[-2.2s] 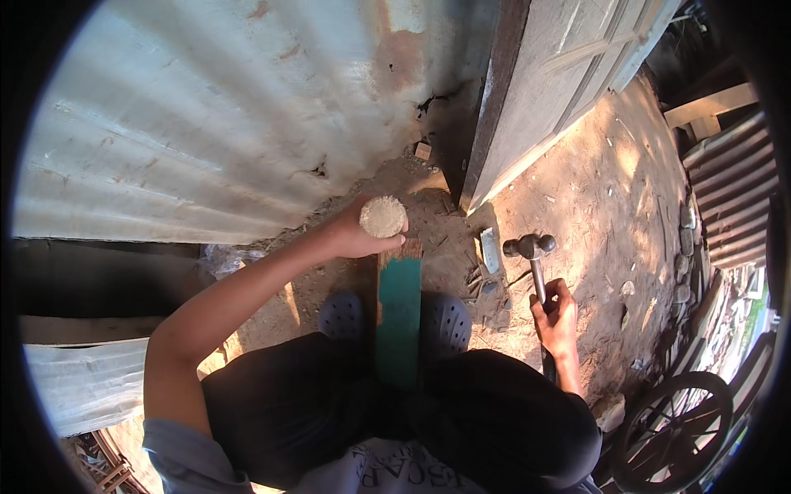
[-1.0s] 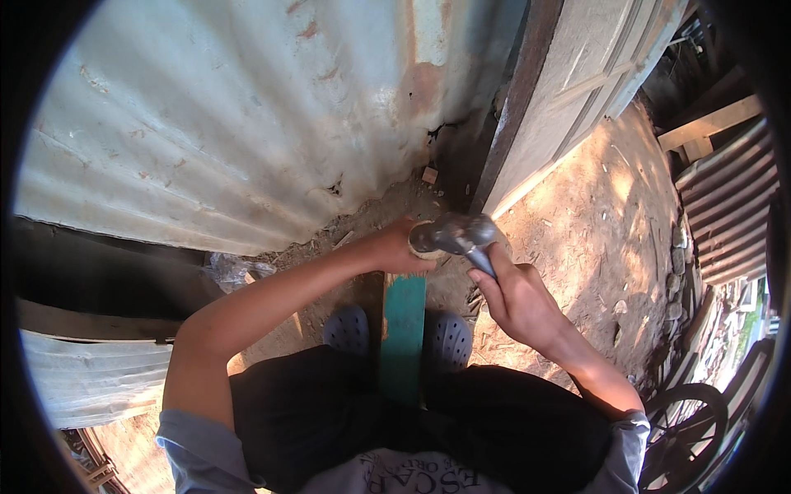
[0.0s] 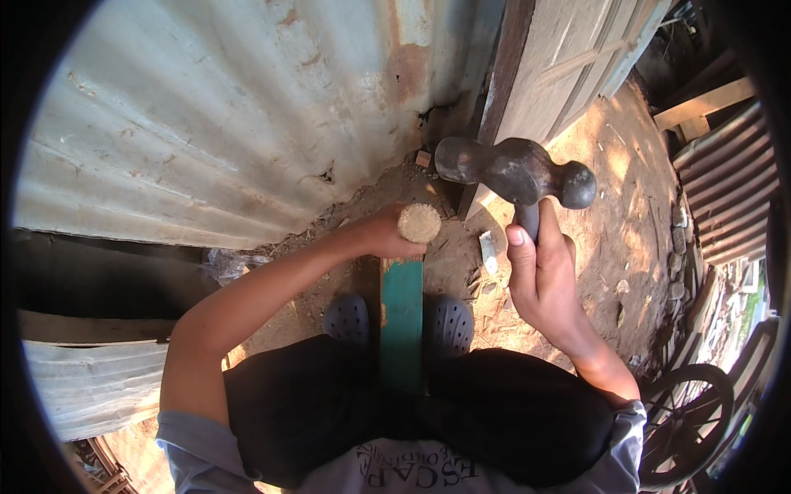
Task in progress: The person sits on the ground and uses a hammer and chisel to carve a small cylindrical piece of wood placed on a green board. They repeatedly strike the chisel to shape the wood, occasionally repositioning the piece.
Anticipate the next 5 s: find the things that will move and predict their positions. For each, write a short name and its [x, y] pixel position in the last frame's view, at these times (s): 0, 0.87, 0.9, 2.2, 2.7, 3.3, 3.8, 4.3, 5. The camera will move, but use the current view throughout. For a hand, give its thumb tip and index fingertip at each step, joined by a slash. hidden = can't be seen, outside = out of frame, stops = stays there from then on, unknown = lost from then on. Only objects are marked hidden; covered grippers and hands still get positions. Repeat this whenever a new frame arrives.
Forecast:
ball-peen hammer with black handle: [526, 207] [466, 224] [473, 222] [468, 235] [539, 223] [468, 232] [503, 220] [505, 223] [505, 226]
right hand: [505, 228]/[513, 215] [481, 242]/[489, 224] [482, 239]/[490, 223] [475, 259]/[487, 248] [510, 243]/[512, 236] [472, 251]/[479, 242] [497, 239]/[504, 237] stops

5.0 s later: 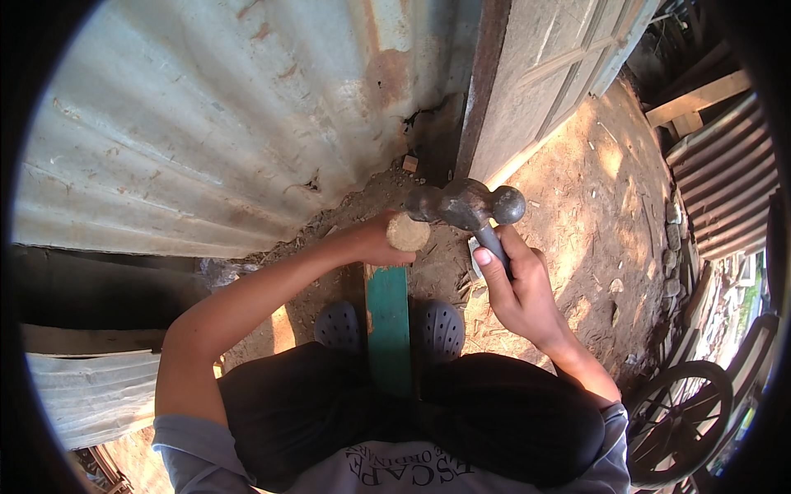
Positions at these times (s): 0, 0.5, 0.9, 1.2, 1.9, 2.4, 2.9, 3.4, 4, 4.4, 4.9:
ball-peen hammer with black handle: [484, 232] [502, 234] [497, 229] [494, 241] [476, 259] [469, 262] [521, 234] [588, 152] [539, 322] [544, 332] [526, 334]
wooden-handled chisel: [407, 232] [411, 238] [411, 235] [377, 228] [352, 254] [367, 258] [430, 244] [465, 280] stops
left hand: [413, 257]/[413, 250] [413, 260]/[419, 250] [414, 259]/[414, 250] [404, 254]/[399, 243] [386, 267]/[378, 257] [395, 276]/[388, 264] [430, 269]/[433, 250] [487, 292]/[480, 275] [481, 291]/[474, 277] [477, 285]/[475, 275] [474, 291]/[476, 279]
right hand: [479, 249]/[483, 247] [488, 252]/[492, 224] [488, 248]/[499, 248] [486, 258]/[495, 253] [474, 277]/[483, 270] [467, 280]/[478, 271] [509, 247]/[519, 262] [573, 155]/[561, 179] [552, 298]/[537, 297] [562, 311]/[547, 311] [540, 317]/[526, 323]

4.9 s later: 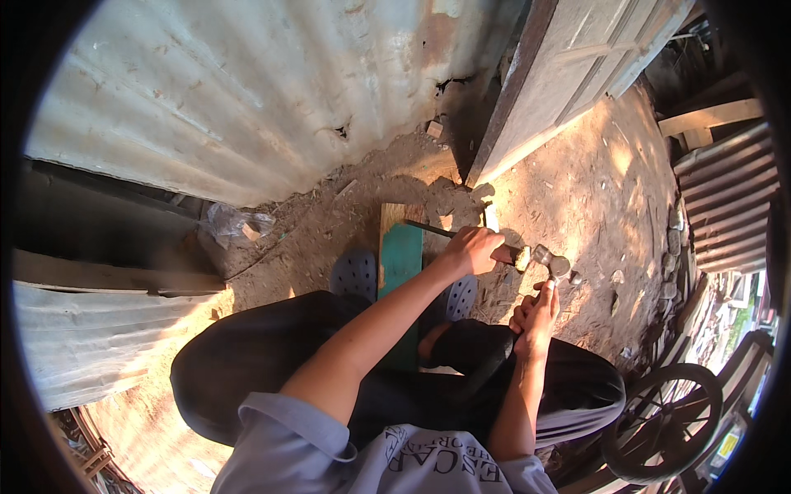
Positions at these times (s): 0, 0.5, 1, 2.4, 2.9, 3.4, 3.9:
ball-peen hammer with black handle: [539, 300] [542, 304] [575, 309] [635, 151] [558, 124] [524, 103] [521, 133]
wooden-handled chisel: [484, 247] [482, 248] [483, 250] [431, 300] [431, 179] [411, 182] [421, 183]
left hand: [488, 256]/[491, 246] [486, 260]/[489, 246] [490, 263]/[485, 247] [412, 310]/[413, 303] [435, 206]/[439, 185] [419, 206]/[419, 202] [451, 200]/[434, 192]
right hand: [554, 284]/[539, 290] [559, 285]/[541, 293] [601, 291]/[581, 294] [634, 151]/[605, 154] [553, 125]/[537, 136] [518, 105]/[509, 120] [507, 138]/[497, 118]

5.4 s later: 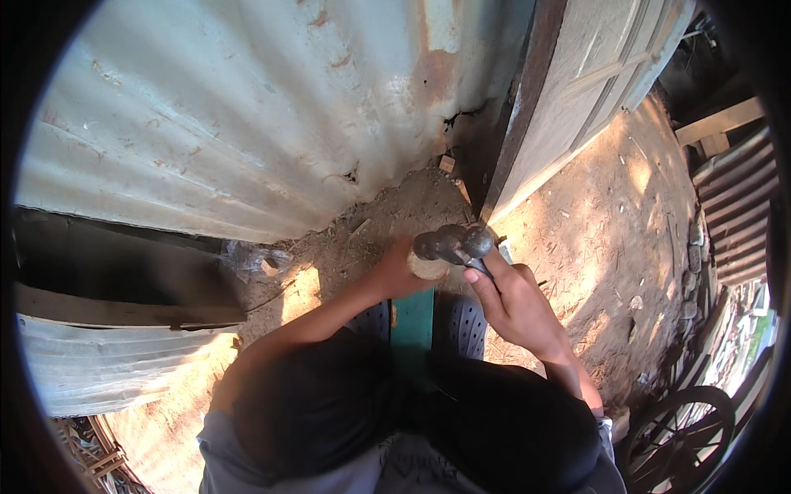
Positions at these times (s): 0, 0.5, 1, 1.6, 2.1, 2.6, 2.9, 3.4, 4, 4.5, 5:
ball-peen hammer with black handle: [472, 261] [540, 260] [471, 262] [503, 270] [466, 373] [502, 385] [505, 382] [506, 380] [503, 380] [505, 380] [525, 376]
wooden-handled chisel: [425, 262] [430, 259] [413, 258] [411, 288] [408, 325] [420, 340] [419, 344] [415, 340] [415, 335] stops
left hand: [450, 276]/[444, 248] [441, 277]/[433, 254] [442, 269]/[436, 252] [430, 296]/[431, 279] [413, 365]/[425, 351] [424, 364]/[430, 360] [422, 368]/[427, 363] [420, 366]/[426, 361] [419, 357]/[426, 355] [420, 355]/[425, 351] [412, 355]/[422, 351]
right hand: [470, 273]/[474, 263] [529, 269]/[509, 264] [467, 278]/[468, 263] [490, 285]/[486, 272] [481, 384]/[501, 366] [449, 435]/[455, 431] [449, 431]/[454, 430] [450, 431]/[455, 429] [455, 429]/[458, 427] [444, 422]/[449, 420] [478, 395]/[479, 391]

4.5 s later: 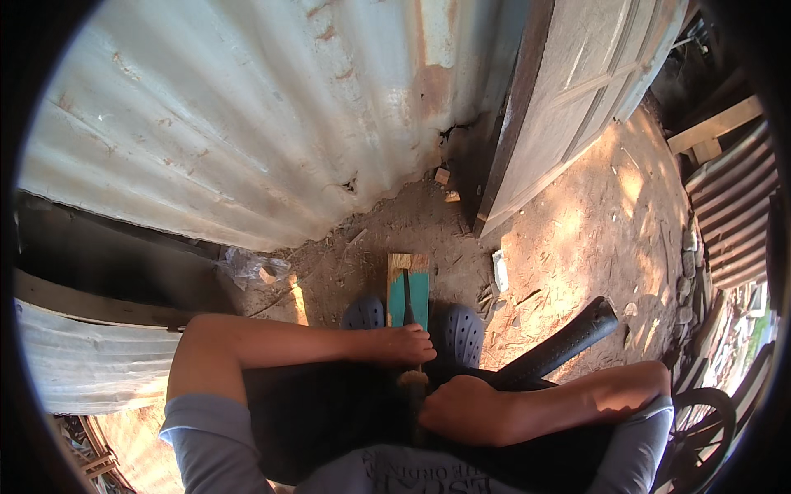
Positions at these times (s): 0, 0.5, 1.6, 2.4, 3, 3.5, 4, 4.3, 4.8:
ball-peen hammer with black handle: [499, 380] [518, 376] [479, 390] stops
left hand: [415, 362]/[420, 358] [407, 362]/[417, 358] [399, 356]/[414, 347] [402, 373]/[410, 357] [405, 367]/[414, 359] [400, 367]/[410, 361] [400, 355]/[408, 349] [402, 356]/[412, 351] [400, 364]/[408, 357]
right hand: [440, 423]/[445, 421] [473, 396]/[474, 392] [500, 392]/[508, 392] [468, 422]/[481, 419] [456, 430]/[474, 418] [452, 427]/[464, 422] [449, 427]/[461, 419] [460, 424]/[461, 420] [461, 433]/[467, 430]

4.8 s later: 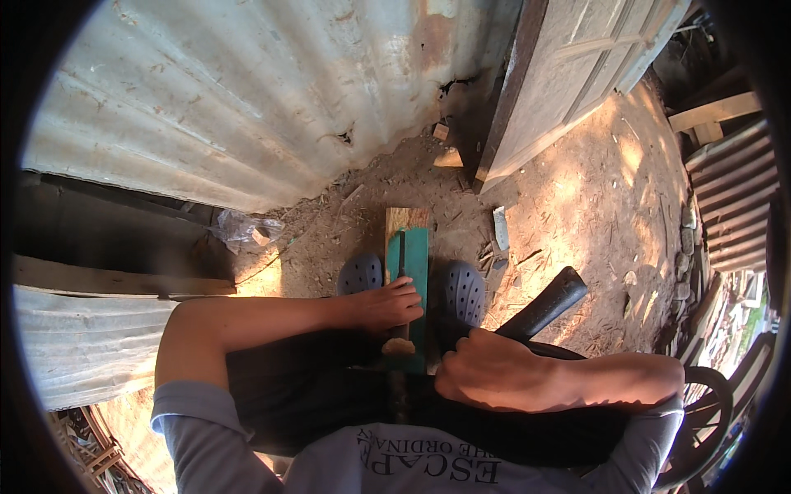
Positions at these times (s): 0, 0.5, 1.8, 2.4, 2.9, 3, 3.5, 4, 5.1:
right hand: [468, 394]/[475, 391] [465, 393]/[473, 388] [471, 386]/[478, 385] [467, 390]/[476, 386] [466, 387]/[471, 385] [467, 378]/[472, 377] [465, 384]/[477, 377] [463, 383]/[479, 376] [467, 394]/[473, 389]

